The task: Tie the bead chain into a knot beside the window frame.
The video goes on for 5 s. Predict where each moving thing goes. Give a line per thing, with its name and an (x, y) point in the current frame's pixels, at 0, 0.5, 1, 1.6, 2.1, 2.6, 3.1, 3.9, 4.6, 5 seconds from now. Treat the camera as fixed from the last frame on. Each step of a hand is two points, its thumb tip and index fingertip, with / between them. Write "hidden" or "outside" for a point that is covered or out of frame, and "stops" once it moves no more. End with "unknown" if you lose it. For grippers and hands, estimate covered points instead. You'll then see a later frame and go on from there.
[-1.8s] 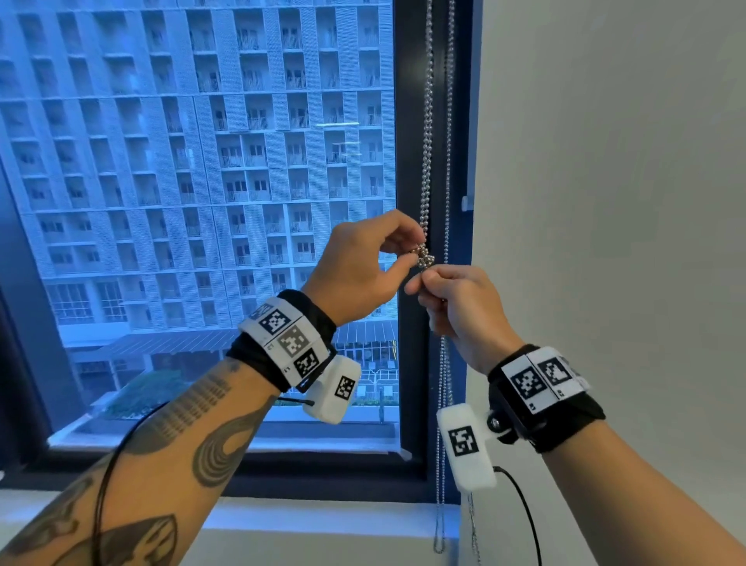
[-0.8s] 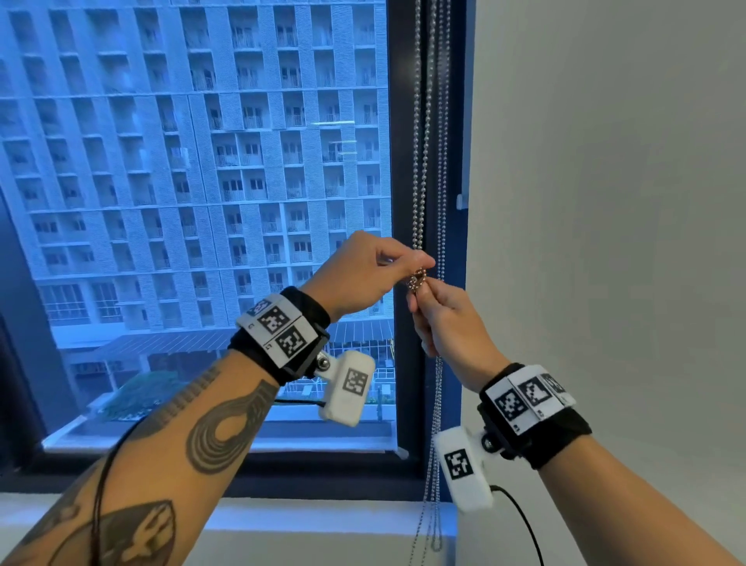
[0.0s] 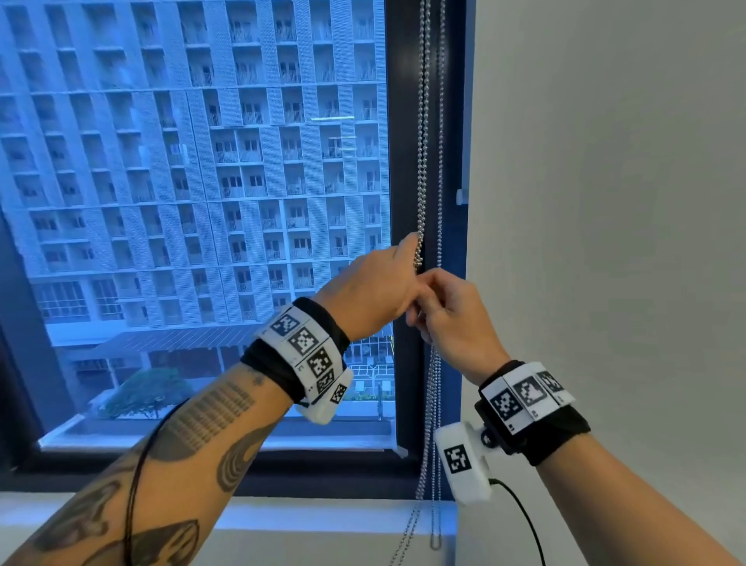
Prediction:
silver bead chain: (417, 264) (418, 263) (427, 273) (444, 233) (450, 215) (425, 223) (405, 222) (402, 220) (387, 199) (408, 226)
left hand: (420, 267)/(418, 237) (412, 259)/(413, 266) (433, 251)/(430, 267) (430, 219)/(403, 244) (418, 249)/(445, 225) (430, 203)/(390, 237) (427, 184)/(412, 183) (408, 193)/(388, 211) (408, 199)/(407, 195) (387, 213)/(385, 204)
right hand: (420, 284)/(410, 303) (404, 299)/(409, 310) (414, 304)/(421, 317) (465, 244)/(465, 263) (456, 225)/(430, 250) (423, 242)/(415, 215) (407, 230)/(414, 249) (420, 217)/(411, 211) (391, 225)/(396, 241) (424, 219)/(418, 216)

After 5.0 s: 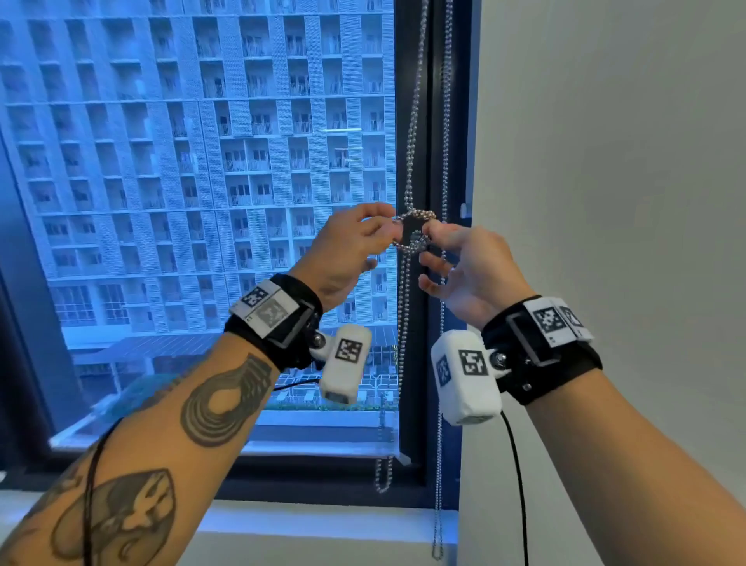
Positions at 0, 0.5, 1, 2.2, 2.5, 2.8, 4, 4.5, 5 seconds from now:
silver bead chain: (414, 239) (396, 234) (390, 242) (423, 279) (428, 275) (426, 281) (454, 237) (436, 235) (445, 224)
left hand: (395, 227)/(393, 218) (379, 218)/(377, 237) (385, 212)/(383, 227) (426, 259)/(429, 273) (426, 252)/(431, 258) (430, 265)/(429, 265) (436, 226)/(415, 255) (429, 256)/(429, 250) (457, 208)/(424, 249)
right hand: (429, 232)/(424, 230) (453, 234)/(458, 251) (424, 284)/(421, 306) (414, 287)/(397, 302) (426, 296)/(421, 322) (425, 294)/(411, 310) (459, 240)/(454, 257) (447, 250)/(437, 246) (443, 236)/(429, 235)

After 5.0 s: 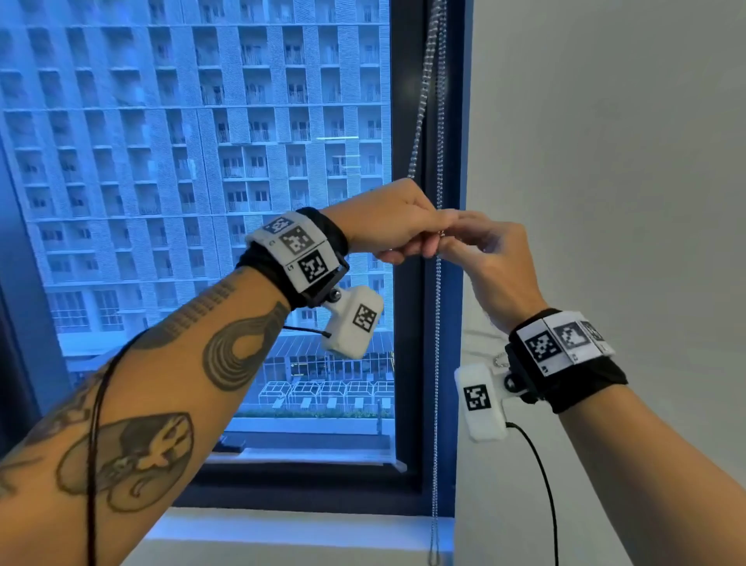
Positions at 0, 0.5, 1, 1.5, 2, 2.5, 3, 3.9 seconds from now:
silver bead chain: (441, 233) (413, 232) (416, 225) (408, 245) (417, 244) (412, 237) (397, 239) (439, 287)
left hand: (452, 218)/(420, 258) (429, 194)/(403, 219) (437, 180)/(419, 200) (423, 208)/(415, 201) (397, 226)/(411, 241) (390, 209)/(378, 241) (380, 215)/(362, 241) (444, 266)/(450, 279)
right hand: (438, 245)/(425, 244) (423, 244)/(428, 253) (437, 230)/(413, 223) (405, 227)/(398, 234) (412, 225)/(402, 228) (456, 230)/(465, 245) (456, 279)/(450, 295) (428, 303)/(413, 323)

